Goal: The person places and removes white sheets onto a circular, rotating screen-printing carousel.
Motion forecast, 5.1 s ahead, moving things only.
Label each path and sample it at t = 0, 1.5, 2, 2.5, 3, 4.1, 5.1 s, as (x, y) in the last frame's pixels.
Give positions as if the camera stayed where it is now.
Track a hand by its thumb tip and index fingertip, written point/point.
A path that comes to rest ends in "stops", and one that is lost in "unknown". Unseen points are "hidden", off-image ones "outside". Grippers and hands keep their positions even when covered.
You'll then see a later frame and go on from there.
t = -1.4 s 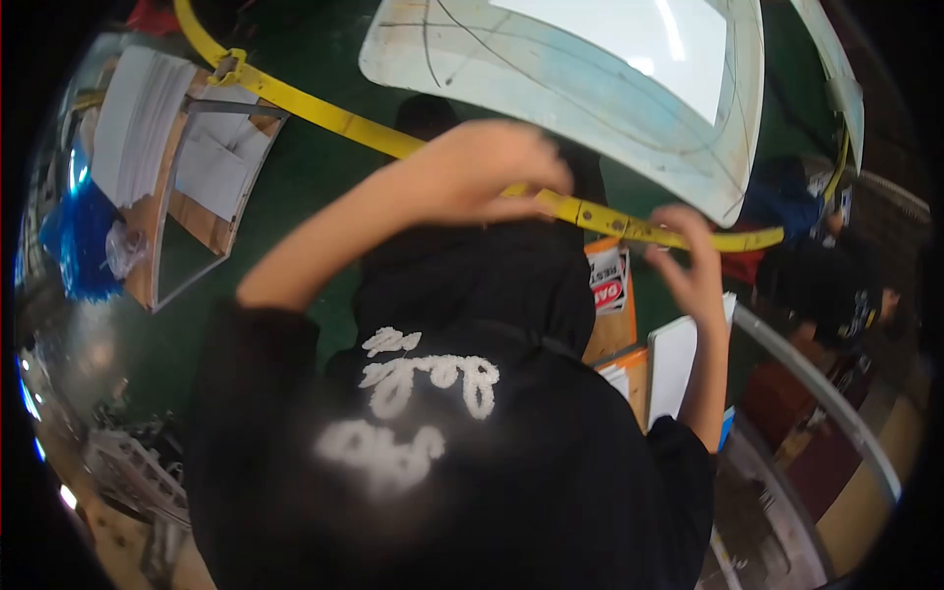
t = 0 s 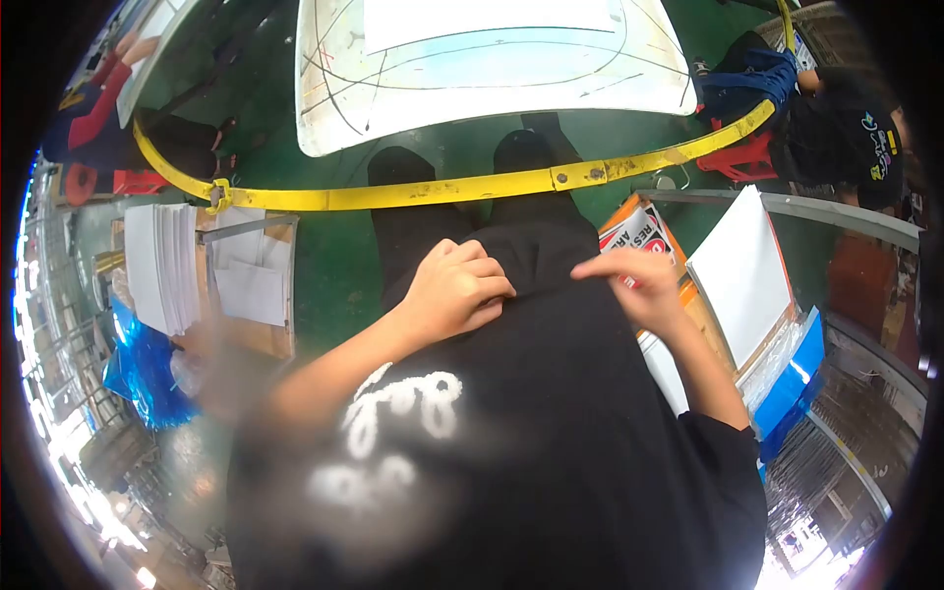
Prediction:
white glossy sheet: (742, 273) (727, 238) (754, 228) (622, 5) outside outside outside
left hand: (495, 304)/(503, 296) (424, 216)/(421, 227) (717, 295)/(726, 247) (522, 114)/(501, 62) (375, 17)/(364, 0) (383, 37)/(356, 9) (387, 41)/(363, 9)
right hand: (612, 274)/(584, 269) (718, 282)/(729, 258) (737, 341)/(739, 322) (734, 131)/(800, 107) (625, 19)/(651, 15) outside outside

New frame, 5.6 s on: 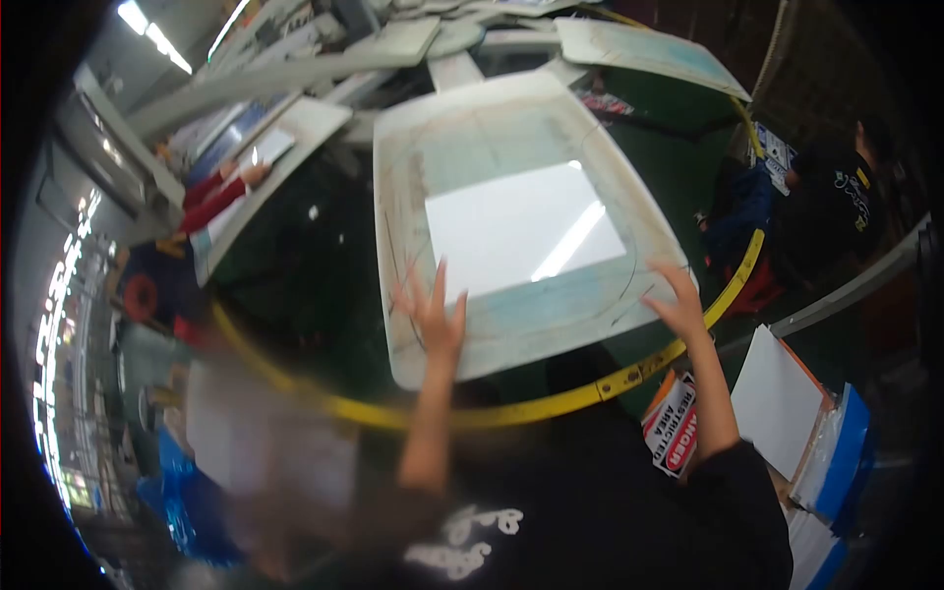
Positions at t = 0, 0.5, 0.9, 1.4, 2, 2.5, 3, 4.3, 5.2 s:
white glossy sheet: (776, 398) (776, 398) (776, 398) (783, 408) (881, 371) (655, 275) (622, 370) (564, 336) (504, 232)
left hand: (463, 300)/(442, 267) (520, 419)/(529, 418) (573, 420)/(582, 420) (569, 435)/(581, 433) (668, 456)/(682, 409) (566, 381)/(563, 356) (484, 418)/(491, 389) (486, 383)/(470, 370) (463, 288)/(436, 251)
right hand: (649, 303)/(656, 267) (731, 439)/(751, 400) (724, 438)/(747, 404) (745, 435)/(758, 411) (813, 465)/(829, 442) (624, 433)/(625, 403) (721, 356)/(735, 330) (683, 357)/(692, 345) (596, 245)/(628, 212)

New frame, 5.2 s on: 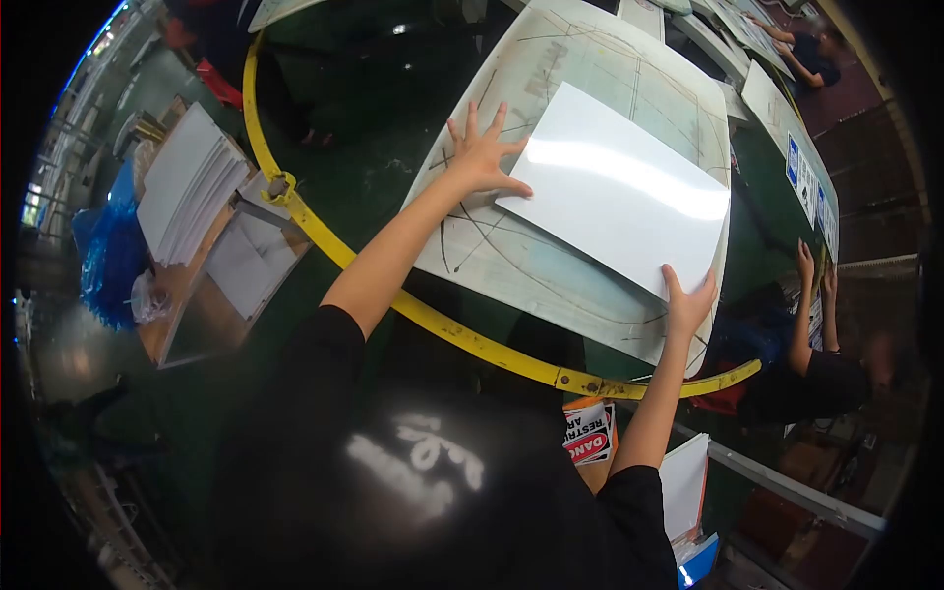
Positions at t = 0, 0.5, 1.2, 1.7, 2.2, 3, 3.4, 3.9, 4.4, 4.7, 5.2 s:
white glossy sheet: (619, 192) (605, 188) (604, 183) (598, 176) (607, 184) stops
white glossy sheet: (683, 484) (683, 484) (683, 484) hidden hidden hidden hidden hidden (667, 481) (722, 375) (630, 337)
left hand: (526, 201)/(526, 145) (522, 199)/(518, 145) (523, 193)/(517, 146) (515, 182)/(506, 135) unknown
right hand: (667, 267)/(711, 267) (659, 256)/(698, 250) (657, 249)/(697, 248) (655, 249)/(688, 240) unknown

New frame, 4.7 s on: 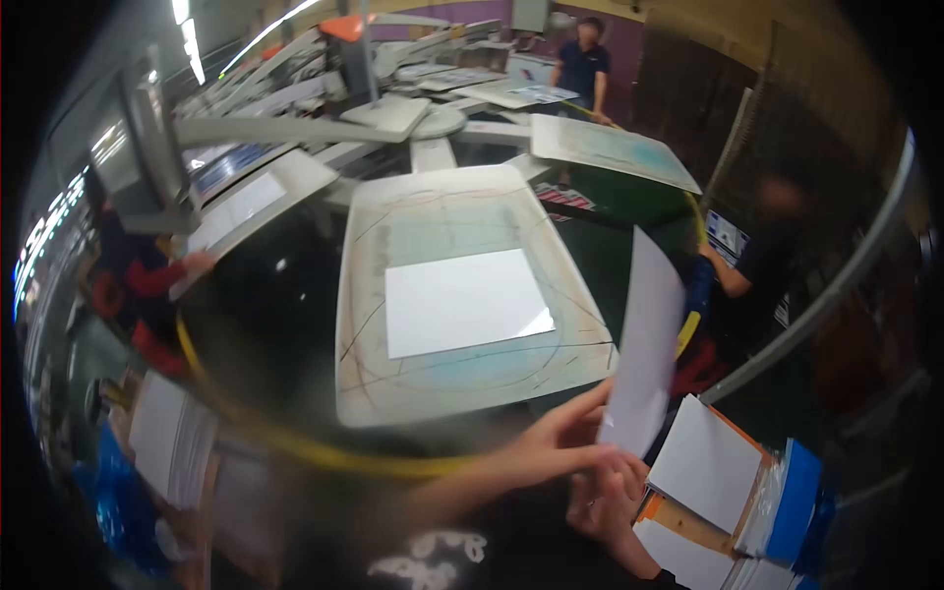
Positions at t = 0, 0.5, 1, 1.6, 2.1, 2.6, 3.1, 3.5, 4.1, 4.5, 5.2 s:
white glossy sheet: (643, 347) (557, 383) (542, 404) (516, 494) (538, 509) (534, 496) (531, 473) (506, 467) (491, 471) (502, 450) (478, 421)
left hand: (608, 453)/(625, 390) (449, 452)/(475, 418) (425, 457)/(430, 428) (398, 444)/(415, 441) (378, 465)/(367, 436) (397, 462)/(384, 434) (380, 445)/(375, 424) (359, 451)/(363, 432) (352, 483)/(360, 453) (318, 472)/(339, 453) (364, 493)/(369, 485)
right hand: (572, 483)/(599, 464) (652, 424)/(710, 391) (672, 398)/(668, 393) (647, 459)/(630, 441) (632, 467)/(604, 452) (641, 439)/(595, 434) (607, 418)/(590, 406) (601, 426)/(583, 416) (605, 444)/(595, 437) (584, 453)/(590, 438) (576, 443)/(584, 423)

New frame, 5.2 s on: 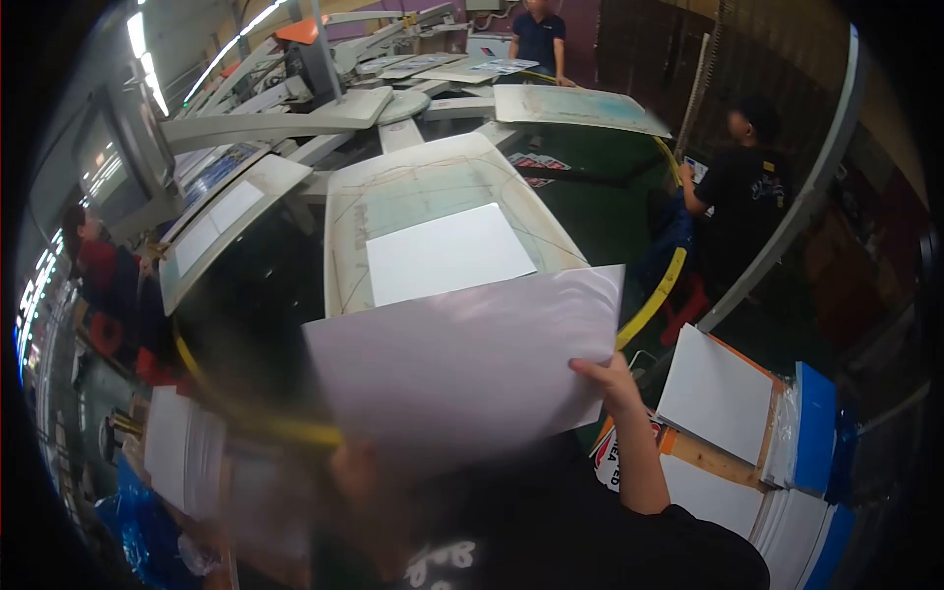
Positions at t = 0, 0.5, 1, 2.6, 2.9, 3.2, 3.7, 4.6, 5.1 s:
white glossy sheet: (472, 369) (490, 444) (564, 438) hidden hidden hidden (456, 354) (452, 252) (441, 261)
left hand: (355, 440)/(362, 437) (442, 467)/(425, 460) (365, 445)/(400, 393) (391, 425)/(417, 430) unknown
right hand: (570, 370)/(576, 349) (577, 396)/(566, 377) (644, 352)/(615, 342) (631, 361)/(589, 370) unknown

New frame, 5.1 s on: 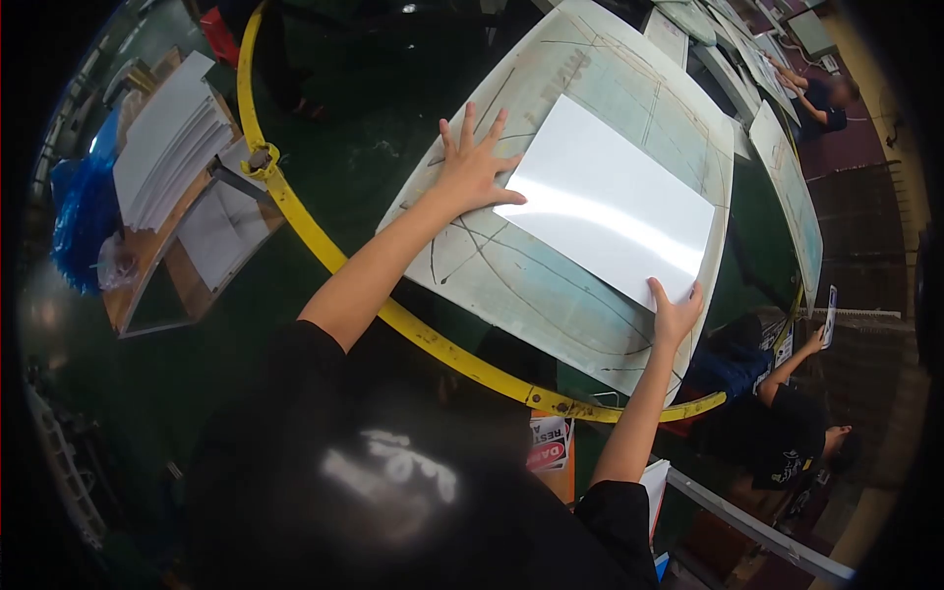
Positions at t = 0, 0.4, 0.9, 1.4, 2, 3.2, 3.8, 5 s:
white glossy sheet: (653, 494) (653, 494) (653, 494) (653, 494) (653, 494) (630, 532) outside (550, 345)
left hand: (520, 205)/(519, 162) (521, 205)/(520, 166) (519, 205)/(522, 166) (521, 205)/(523, 166) (538, 214)/(564, 175) (502, 493)/(529, 487) outside/(646, 579) (442, 403)/(418, 336)
right hand: (654, 281)/(698, 282) (650, 279)/(693, 283) (647, 280)/(689, 284) (643, 281)/(688, 283) (646, 358)/(673, 337) (594, 534)/(624, 519) outside (644, 442)/(656, 425)

